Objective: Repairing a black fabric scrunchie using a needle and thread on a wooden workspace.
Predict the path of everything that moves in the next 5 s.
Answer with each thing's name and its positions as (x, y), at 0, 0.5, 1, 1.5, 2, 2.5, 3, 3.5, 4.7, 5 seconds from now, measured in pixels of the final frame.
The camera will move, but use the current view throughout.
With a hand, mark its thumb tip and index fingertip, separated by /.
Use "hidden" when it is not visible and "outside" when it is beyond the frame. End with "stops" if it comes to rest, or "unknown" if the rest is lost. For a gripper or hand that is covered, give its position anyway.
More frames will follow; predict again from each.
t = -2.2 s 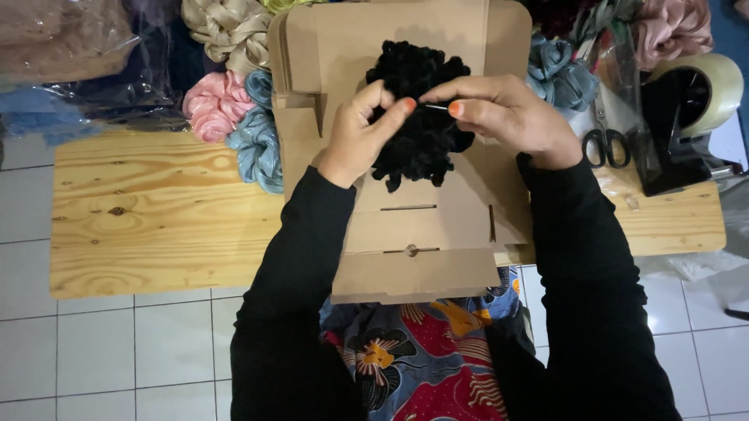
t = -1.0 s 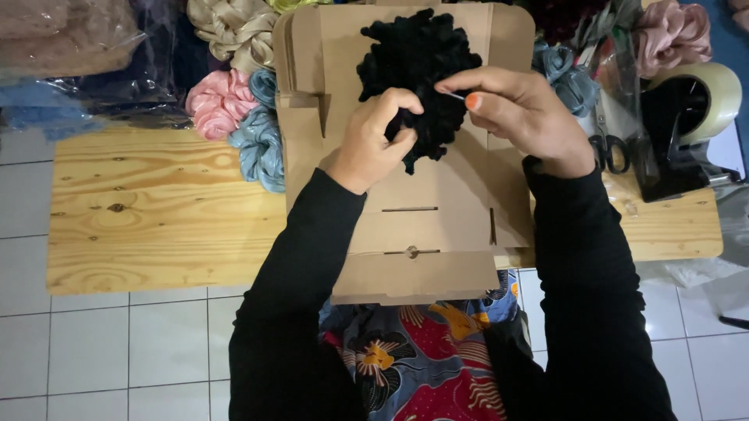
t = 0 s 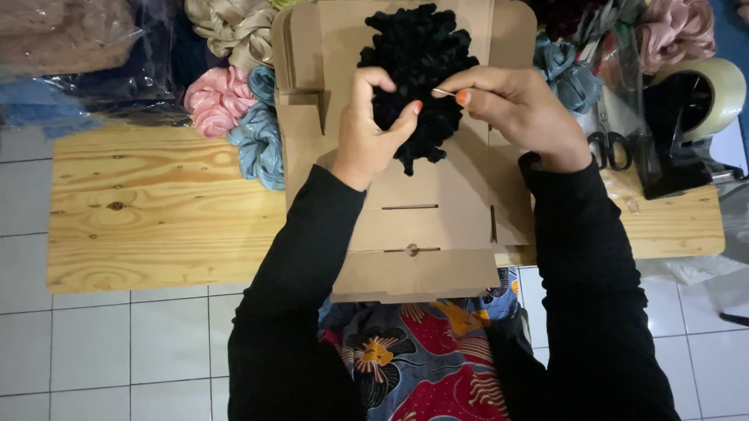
black ruffled fabric scrunchie: (418, 84) (416, 86) (416, 88) (417, 86) (419, 89) (418, 91) (418, 91) (419, 91) (421, 97) (424, 100)
thin metal needle tool: (448, 94) (455, 94) (449, 92) (459, 84) (453, 92) (447, 96) (463, 88) (458, 86) (445, 101) (451, 101)
left hand: (414, 107)/(389, 91) (405, 114)/(405, 96) (406, 115)/(414, 111) (403, 113)/(396, 75) (402, 116)/(414, 107) (415, 114)/(399, 110) (404, 117)/(409, 97) (402, 127)/(403, 92) (412, 115)/(404, 105) (418, 109)/(393, 108)
right hand: (459, 96)/(439, 91) (469, 95)/(442, 83) (460, 95)/(437, 92) (473, 87)/(448, 85) (466, 94)/(435, 82) (459, 99)/(436, 92) (477, 88)/(448, 87) (471, 89)/(444, 78) (458, 103)/(431, 86) (462, 103)/(430, 98)

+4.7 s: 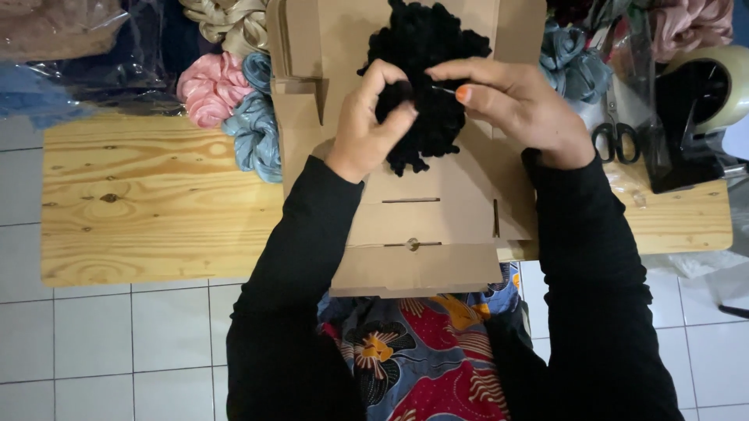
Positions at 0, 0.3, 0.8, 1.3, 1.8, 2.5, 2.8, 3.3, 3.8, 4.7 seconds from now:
thin metal needle tool: (447, 90) (453, 90) (460, 74) (461, 73) (455, 87) (440, 111) (446, 92) (450, 95) (454, 99) (448, 90)
left hand: (413, 105)/(404, 94) (418, 98)/(392, 98) (399, 104)/(388, 96) (400, 107)/(395, 82) (403, 105)/(411, 73) (407, 94)/(395, 91) (403, 103)/(392, 91) (406, 106)/(408, 89) (404, 111)/(391, 104) (403, 125)/(403, 110)
right hand: (461, 92)/(432, 74) (464, 92)/(431, 87) (473, 75)/(446, 68) (476, 74)/(448, 56) (469, 87)/(440, 78) (453, 113)/(429, 86) (457, 95)/(431, 88) (465, 95)/(440, 74) (470, 101)/(434, 89) (462, 94)/(433, 84)

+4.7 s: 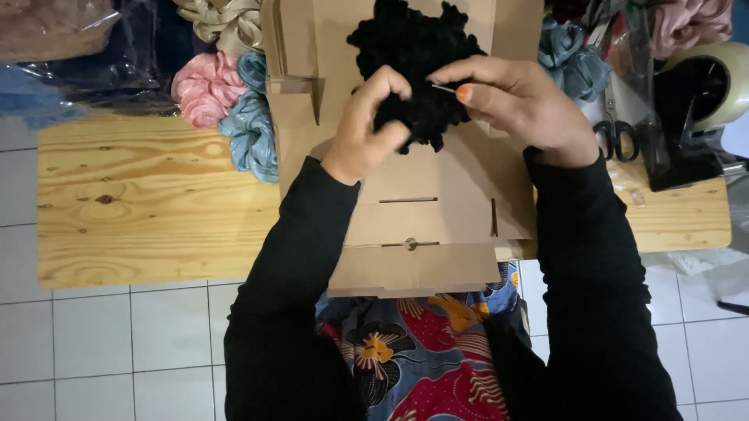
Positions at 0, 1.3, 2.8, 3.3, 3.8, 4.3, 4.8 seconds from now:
black ruffled fabric scrunchie: (415, 72) (418, 80) (418, 90) (420, 86) (403, 74) (400, 76) (400, 80)
thin metal needle tool: (447, 89) (472, 69) (472, 90) (471, 99) (454, 97) (448, 97) (439, 92)
left hand: (401, 124)/(401, 109) (413, 108)/(395, 70) (399, 107)/(405, 69) (404, 91)/(405, 103) (416, 102)/(410, 87) (413, 109)/(409, 94) (409, 104)/(395, 106)
right hand: (461, 92)/(432, 83) (486, 71)/(459, 39) (484, 90)/(448, 81) (480, 101)/(447, 99) (464, 102)/(441, 93) (464, 98)/(435, 88) (449, 96)/(428, 87)

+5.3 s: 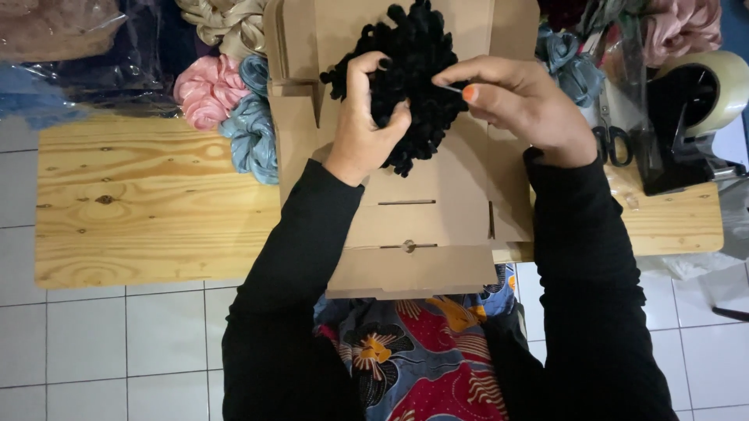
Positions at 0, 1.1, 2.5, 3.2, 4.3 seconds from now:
thin metal needle tool: (454, 89) (456, 96) (477, 75) (453, 98) (462, 88)
left hand: (402, 103)/(389, 64) (412, 94)/(394, 109) (421, 105)/(402, 108) (410, 111)/(402, 60) (421, 112)/(397, 117)
right hand: (466, 89)/(438, 82) (466, 101)/(443, 95) (489, 75)/(459, 70) (465, 98)/(441, 87) (474, 91)/(446, 84)

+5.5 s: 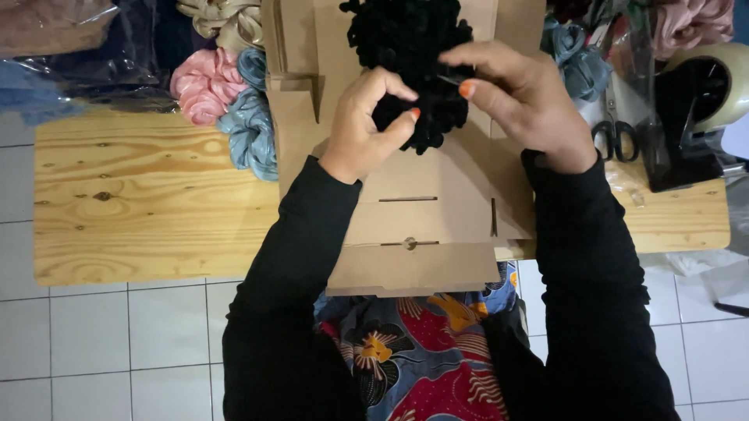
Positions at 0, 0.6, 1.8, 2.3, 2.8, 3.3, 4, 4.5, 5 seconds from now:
black ruffled fabric scrunchie: (412, 68) (416, 80) (413, 91) (419, 92) (420, 89) (416, 80) (418, 89) (418, 85) (418, 91)
thin metal needle tool: (452, 81) (449, 89) (446, 100) (445, 100) (470, 87) (456, 91) stops
left hand: (410, 109)/(409, 102) (418, 102)/(388, 75) (415, 95)/(386, 114) (418, 110)/(395, 108) (419, 112)/(416, 61) (405, 105)/(397, 89) (413, 96)/(383, 112) (394, 104)/(385, 94) (405, 116)/(417, 78)
right hand: (466, 84)/(448, 58) (461, 92)/(436, 82) (464, 103)/(430, 86) (460, 104)/(436, 98) (483, 88)/(455, 68) (470, 96)/(436, 94) (470, 86)/(439, 86) (476, 85)/(445, 83) (473, 90)/(443, 74)

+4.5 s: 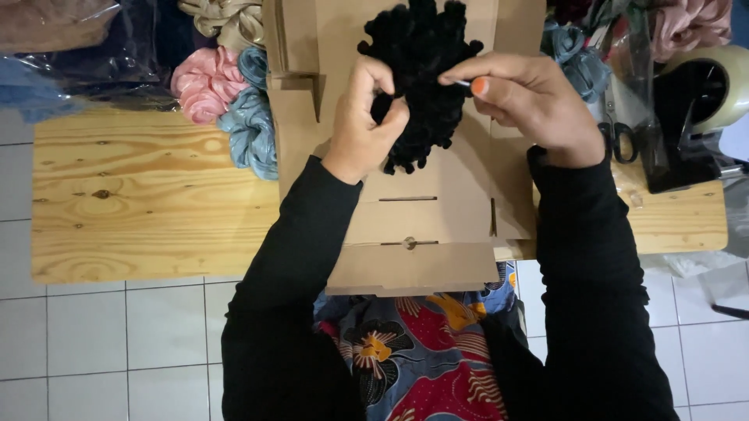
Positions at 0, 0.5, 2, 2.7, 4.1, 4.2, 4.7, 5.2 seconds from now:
thin metal needle tool: (463, 83) (462, 87) (476, 83) (473, 75) (478, 76) (485, 76) (463, 80) (465, 80)
left hand: (395, 102)/(386, 93) (406, 115)/(418, 76) (401, 110)/(424, 97) (402, 107)/(425, 106) (407, 113)/(411, 55) (408, 116)/(411, 60) (403, 118)/(420, 103) (395, 89)/(384, 124)
right hand: (477, 83)/(446, 81) (474, 89)/(444, 73) (489, 84)/(456, 75) (487, 75)/(455, 70) (493, 79)/(456, 72) (499, 74)/(459, 71) (477, 82)/(455, 76) (478, 82)/(446, 77)

